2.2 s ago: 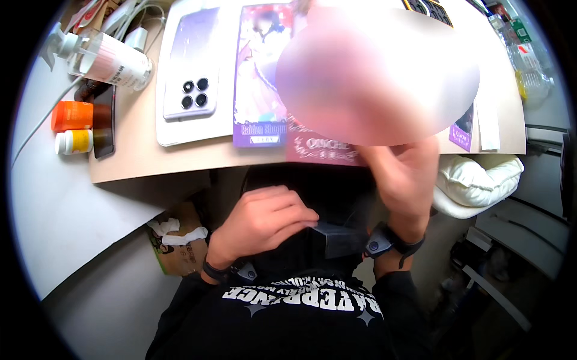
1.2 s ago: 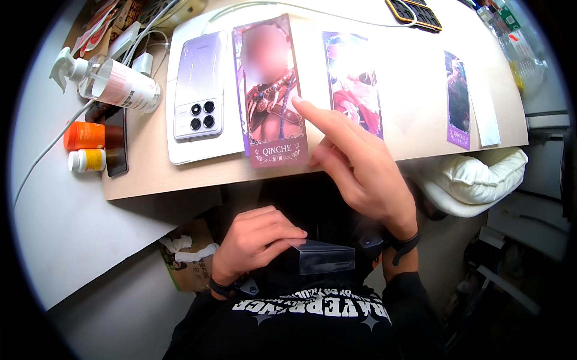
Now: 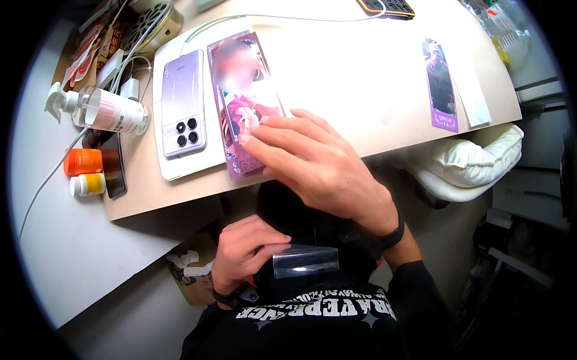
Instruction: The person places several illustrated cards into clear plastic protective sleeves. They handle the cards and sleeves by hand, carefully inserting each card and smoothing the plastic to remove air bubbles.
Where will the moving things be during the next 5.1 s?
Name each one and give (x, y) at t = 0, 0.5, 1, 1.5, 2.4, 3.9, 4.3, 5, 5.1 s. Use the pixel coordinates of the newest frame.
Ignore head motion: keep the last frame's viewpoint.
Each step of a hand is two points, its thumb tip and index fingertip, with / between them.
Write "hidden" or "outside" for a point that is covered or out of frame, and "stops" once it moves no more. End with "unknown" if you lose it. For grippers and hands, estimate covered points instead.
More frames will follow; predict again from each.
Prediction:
clear plastic sleeve: (305, 261) (311, 235) (316, 240) (336, 232) (332, 233) (318, 203) (339, 164) (373, 99) (373, 99)
left hand: (286, 246)/(285, 239) (295, 239)/(297, 231) (318, 243)/(309, 233) (316, 216)/(315, 219) (320, 217)/(322, 229) (235, 239)/(258, 182) (246, 229)/(274, 182) (269, 200)/(279, 196) (260, 202)/(269, 197)
right hand: (273, 170)/(258, 142) (323, 238)/(327, 227) (321, 243)/(327, 236) (355, 207)/(348, 195) (349, 209)/(342, 187) (370, 215)/(369, 213) (469, 142)/(453, 119) (435, 147)/(437, 124) (439, 149)/(436, 132)

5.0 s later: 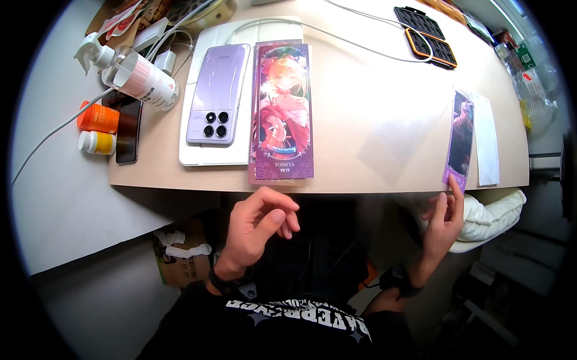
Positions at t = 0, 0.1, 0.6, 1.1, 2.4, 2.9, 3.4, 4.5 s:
dark purple Qinche illustrated card: (460, 139) (460, 143) (457, 143) (457, 143) (460, 151) (454, 230) (311, 221) (337, 249)
clear plastic sleeve: (460, 139) (460, 143) (457, 143) (457, 143) (460, 151) (454, 228) (309, 216) (339, 242)
left hand: (282, 210)/(291, 208) (274, 210)/(281, 207) (269, 195)/(274, 181) (273, 195)/(288, 183) (286, 221)/(298, 218) (336, 260)/(349, 235) (288, 211)/(290, 182) (326, 236)/(319, 237)
right hand: (443, 196)/(450, 175) (446, 199)/(447, 183) (317, 210)/(336, 158) (307, 192)/(327, 141) (449, 194)/(456, 177) (422, 273)/(426, 273) (337, 265)/(323, 257) (335, 246)/(346, 219)

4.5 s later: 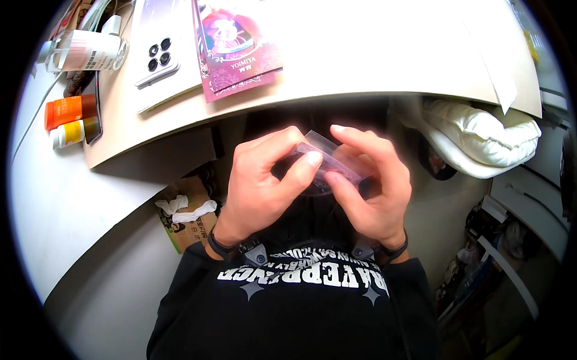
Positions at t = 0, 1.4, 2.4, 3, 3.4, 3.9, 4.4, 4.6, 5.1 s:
dark purple Qinche illustrated card: (326, 171) (334, 172) (324, 181) (336, 164) (372, 151) (324, 170) (419, 134) (468, 129) (472, 69)
clear plastic sleeve: (326, 160) (351, 164) (325, 180) (290, 164) (282, 159) (316, 167) (289, 164) (286, 145) (302, 155)
left hand: (314, 159)/(307, 161) (330, 180)/(323, 171) (321, 193)/(318, 173) (269, 170)/(264, 160) (264, 166)/(260, 160) (289, 175)/(298, 165) (264, 160)/(268, 151) (254, 157)/(267, 127) (260, 156)/(279, 125)
right hand: (330, 172)/(336, 131) (365, 156)/(384, 157) (343, 185)/(347, 174) (410, 170)/(415, 164) (445, 160)/(449, 158) (372, 170)/(379, 167) (490, 163)/(491, 155) (506, 175)/(507, 165) (487, 149)/(488, 128)

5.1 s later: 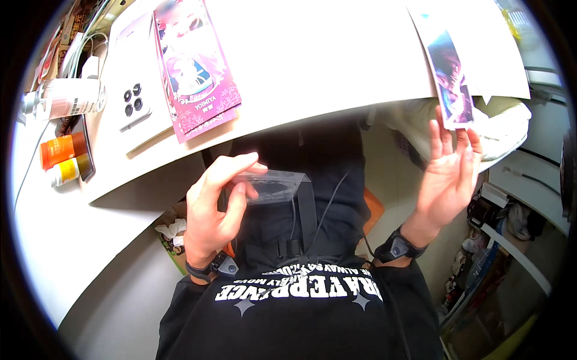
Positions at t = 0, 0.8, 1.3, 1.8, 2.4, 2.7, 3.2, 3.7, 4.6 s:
dark purple Qinche illustrated card: (446, 65) (419, 69) stops
clear plastic sleeve: (269, 186) (297, 203) (295, 212) (297, 207) (312, 223) (313, 211) (311, 205) (296, 216) (288, 224)
left hand: (239, 184)/(250, 154) (264, 197)/(279, 194) (289, 197)/(275, 188) (276, 189)/(255, 172) (305, 200)/(297, 204) (295, 186)/(290, 202) (282, 180)/(283, 194) (286, 206)/(278, 204) (293, 224)/(282, 213)
right hand: (470, 147)/(471, 124) (311, 196)/(318, 191) (298, 205)/(310, 201) (319, 196)/(327, 196) (308, 206)/(325, 208) (322, 199)/(331, 203) (338, 188)/(344, 195) (298, 220)/(322, 214) (307, 228)/(327, 221)

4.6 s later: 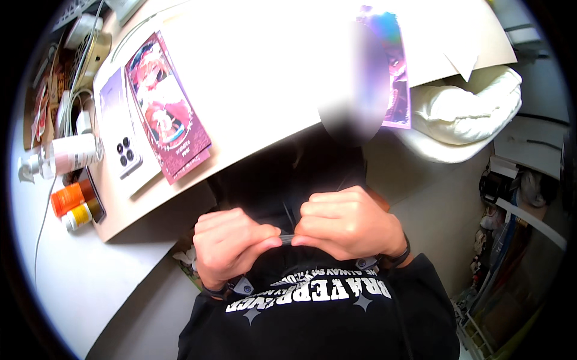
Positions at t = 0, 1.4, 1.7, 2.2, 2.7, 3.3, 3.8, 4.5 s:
dark purple Qinche illustrated card: (386, 65) (386, 65) (386, 65) (386, 65) (386, 65) (383, 58) (381, 91) (341, 182)
clear plastic sleeve: (287, 238) (292, 142) (300, 106) (299, 93) (276, 99) (276, 99) hidden hidden
left hand: (283, 240)/(270, 232) (249, 233)/(180, 160) (260, 231)/(234, 176) (265, 231)/(281, 216) (259, 232)/(274, 222) (262, 223)/(277, 212) (162, 192)/(145, 169) (187, 160)/(161, 140)
right hand: (296, 242)/(313, 233) (323, 125)/(324, 84) (326, 100)/(345, 43) (331, 103)/(367, 26) (354, 132)/(367, 60) (390, 154)/(394, 114) (457, 151)/(473, 137) (398, 147)/(410, 113)

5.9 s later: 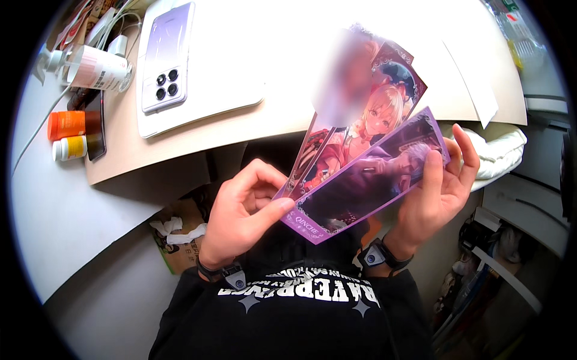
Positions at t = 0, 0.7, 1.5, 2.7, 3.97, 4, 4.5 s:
red Qinche illustrated card: (320, 130) (336, 136) (332, 130) (350, 149) (329, 141) (322, 144) (319, 146)
Yoimiya illustrated card: (365, 130) (379, 139) (363, 139) (408, 117) (363, 128) (359, 132) (351, 146)
dark purple Qinche illustrated card: (370, 178) (383, 178) (380, 176) (395, 176) (374, 178) (374, 178) (376, 183)
lavender Raiden Shogun illustrated card: hidden hidden (301, 189) (310, 128) (291, 132) (292, 132) (296, 135)
left hand: (289, 203)/(285, 189) (300, 210)/(287, 194) (306, 206)/(309, 191) (312, 219)/(306, 162) (306, 222)/(308, 164) (305, 222)/(308, 164) (307, 217)/(305, 167)
right hand: (430, 154)/(456, 125) (431, 153)/(431, 144) (416, 150)/(421, 126) (432, 147)/(439, 133) (414, 151)/(409, 134) stops

